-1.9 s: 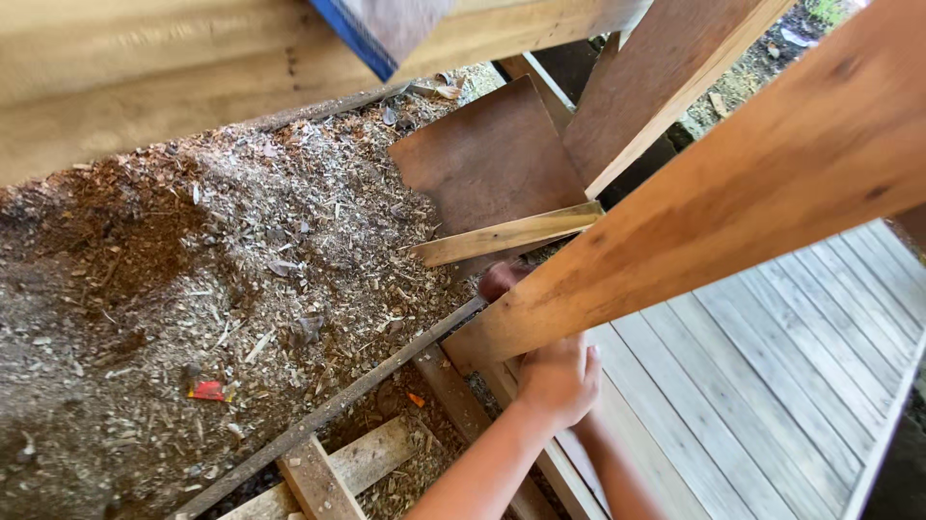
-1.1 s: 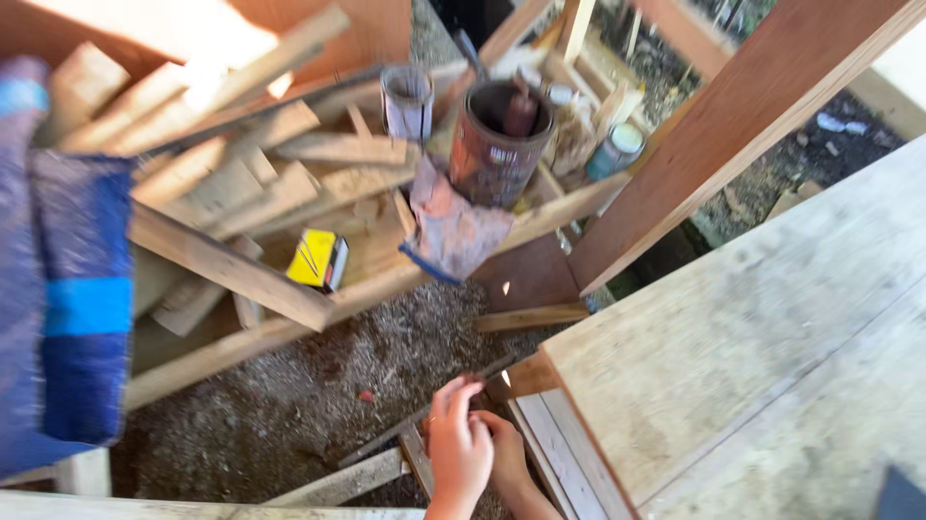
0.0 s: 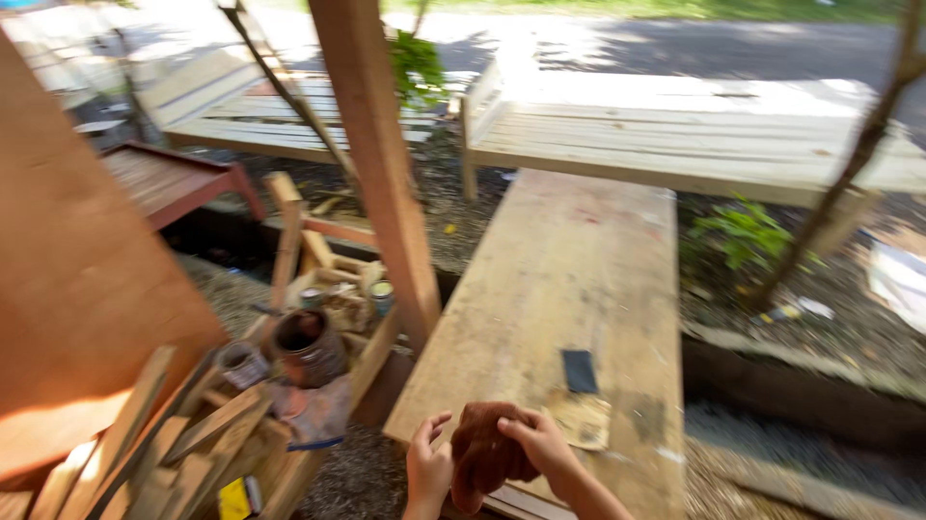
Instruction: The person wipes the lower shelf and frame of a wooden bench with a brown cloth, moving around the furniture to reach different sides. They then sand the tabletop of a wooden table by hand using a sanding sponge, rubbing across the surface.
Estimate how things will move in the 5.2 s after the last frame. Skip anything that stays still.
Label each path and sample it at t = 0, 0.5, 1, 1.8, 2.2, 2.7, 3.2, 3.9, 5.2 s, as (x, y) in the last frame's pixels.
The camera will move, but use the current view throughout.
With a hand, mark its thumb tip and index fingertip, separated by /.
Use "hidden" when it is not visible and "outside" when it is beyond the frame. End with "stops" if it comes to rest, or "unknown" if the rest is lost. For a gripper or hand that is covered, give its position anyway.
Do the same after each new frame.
brown cloth: (489, 451) (719, 450) (891, 431) (783, 271) (754, 177) (678, 229) (667, 198) (651, 172) (651, 172)
dark sanding sponge: (579, 371) (579, 371) (579, 371) hidden hidden hidden hidden hidden (540, 393)
left hand: (445, 444)/(448, 415) (713, 488)/(708, 421) (852, 422)/(859, 417) (772, 259)/(764, 244) (739, 185)/(726, 178) (669, 201)/(655, 198) (670, 198)/(662, 201) (630, 199)/(619, 195) (559, 426)/(531, 433)
right hand: (503, 421)/(495, 425) (791, 430)/(763, 420) outside (835, 252)/(830, 248) (798, 137)/(793, 127) (691, 191)/(688, 192) (684, 151)/(682, 149) (637, 203)/(633, 198) (552, 409)/(509, 397)

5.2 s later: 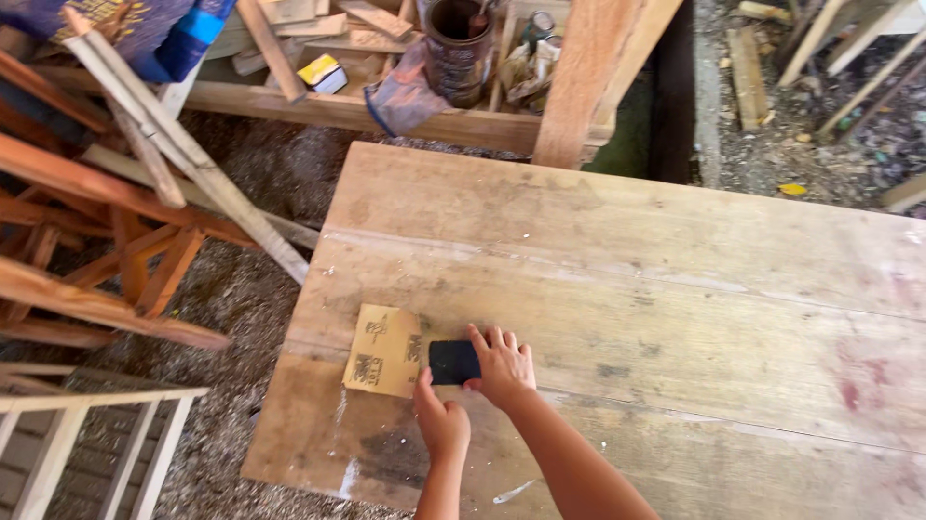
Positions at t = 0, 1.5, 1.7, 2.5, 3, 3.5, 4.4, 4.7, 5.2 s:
yellow sandpaper: (386, 350) hidden outside outside (914, 389) outside outside outside outside
left hand: (444, 398)/(425, 359) (879, 429)/(871, 402) (882, 402)/(871, 368) (841, 414)/(844, 377) (886, 392)/(897, 356) (868, 408)/(865, 366) (883, 398)/(868, 356) (885, 401)/(872, 357) (878, 397)/(866, 354)
right hand: (468, 389)/(474, 328) outside outside (925, 409)/(923, 401) (909, 383)/(905, 381) outside outside outside outside

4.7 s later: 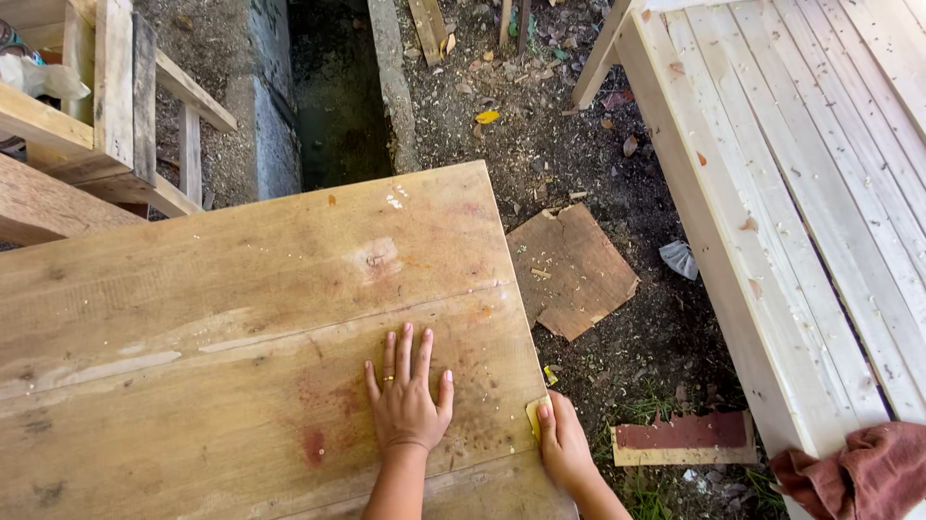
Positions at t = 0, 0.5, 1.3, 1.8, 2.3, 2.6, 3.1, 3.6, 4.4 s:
yellow sandpaper: (537, 416) (512, 327) (532, 393) (514, 373) (460, 299) (451, 382) (455, 246) (481, 274) (414, 181)
left hand: (446, 371)/(426, 327) (441, 369)/(422, 325) (444, 370)/(424, 327) (442, 369)/(422, 326) (426, 369)/(409, 326) (364, 360)/(335, 322) (363, 363)/(339, 324) stops
right hand: (541, 398)/(539, 385) (515, 310)/(521, 299) (533, 365)/(535, 352) (510, 358)/(540, 317) (457, 293)/(482, 248) (450, 384)/(473, 330) (449, 242)/(479, 204) (450, 311)/(486, 257) (370, 235)/(400, 185)

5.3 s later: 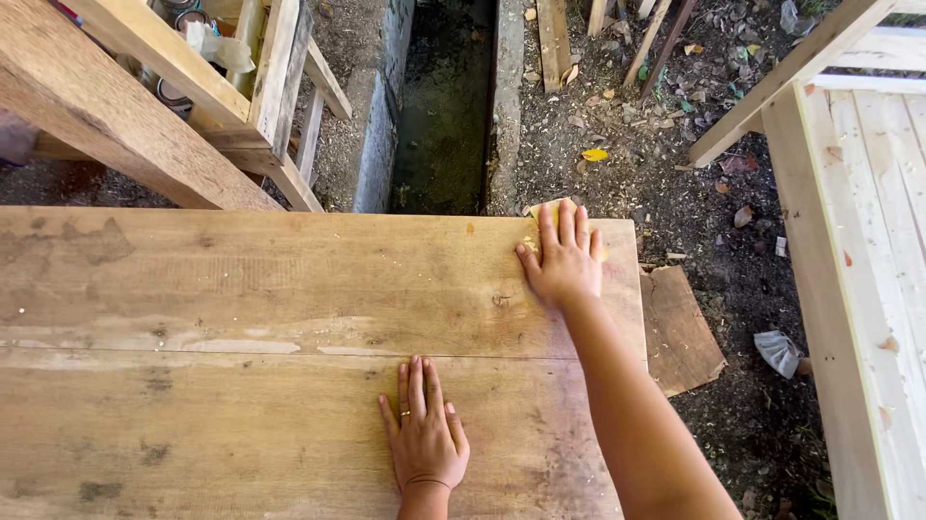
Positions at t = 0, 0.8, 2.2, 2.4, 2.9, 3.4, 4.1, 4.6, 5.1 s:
yellow sandpaper: (556, 222) (532, 263) (513, 269) (542, 416) (536, 302) (522, 439) stops
right hand: (508, 244)/(530, 201) (474, 293)/(506, 246) (467, 303)/(491, 250) (488, 462)/(511, 401) (483, 344)/(508, 299) (538, 341)/(535, 330) (523, 335)/(525, 335) (528, 330)/(529, 331) (527, 344)/(525, 344)

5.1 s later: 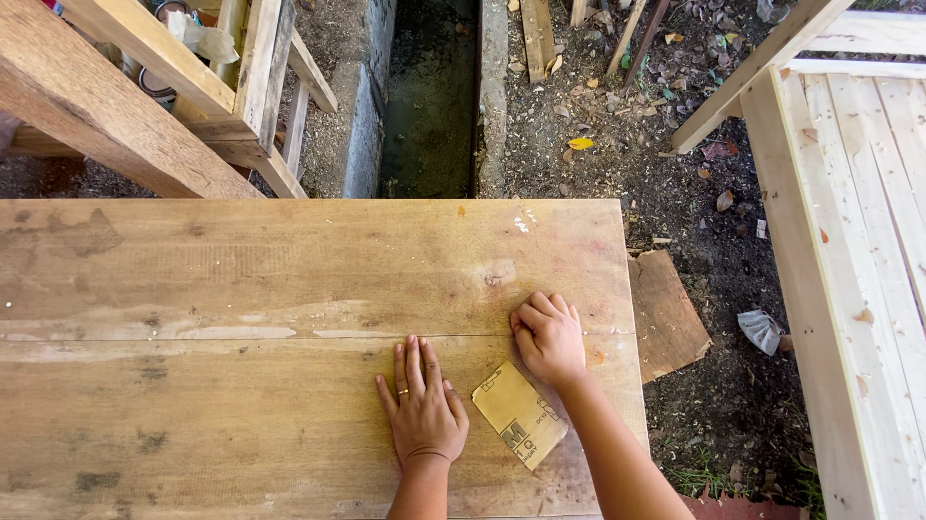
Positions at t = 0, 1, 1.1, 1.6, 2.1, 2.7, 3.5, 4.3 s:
yellow sandpaper: (519, 416) (519, 416) (505, 385) (505, 282) (539, 322) (544, 440) (596, 332) (499, 261)
left hand: (445, 384)/(421, 338) (443, 383)/(419, 338) (443, 383)/(419, 339) (441, 382)/(420, 338) (443, 383)/(420, 339) (444, 380)/(423, 338) (441, 370)/(427, 336) (429, 369)/(393, 348)
right hand: (520, 325)/(519, 325) (551, 391)/(550, 382) (484, 418)/(481, 373) (459, 321)/(484, 267) (489, 358)/(518, 301) (502, 489)/(515, 417) (541, 374)/(557, 318) (462, 321)/(455, 265)

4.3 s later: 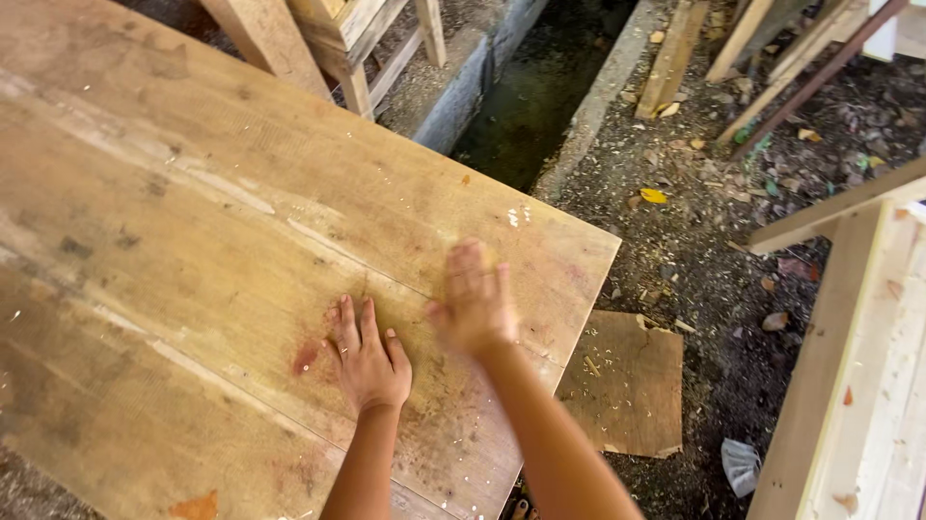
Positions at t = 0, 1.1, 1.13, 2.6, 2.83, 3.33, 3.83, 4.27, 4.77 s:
yellow sandpaper: (482, 264) (494, 296) (494, 292) (476, 269) (479, 271) (450, 235) (461, 250) stops
left hand: (389, 334)/(367, 299) (396, 339)/(370, 306) (396, 341)/(370, 308) (367, 311)/(339, 289) (374, 305)/(343, 282) (387, 292)/(343, 263) (393, 310)/(412, 253) (418, 300)/(431, 237) (378, 258)/(345, 229)
right hand: (431, 304)/(453, 252) (454, 347)/(470, 288) (452, 344)/(468, 285) (439, 329)/(452, 262) (449, 322)/(454, 269) (411, 285)/(429, 233) (425, 303)/(436, 244) (421, 307)/(436, 246) (417, 304)/(426, 244)

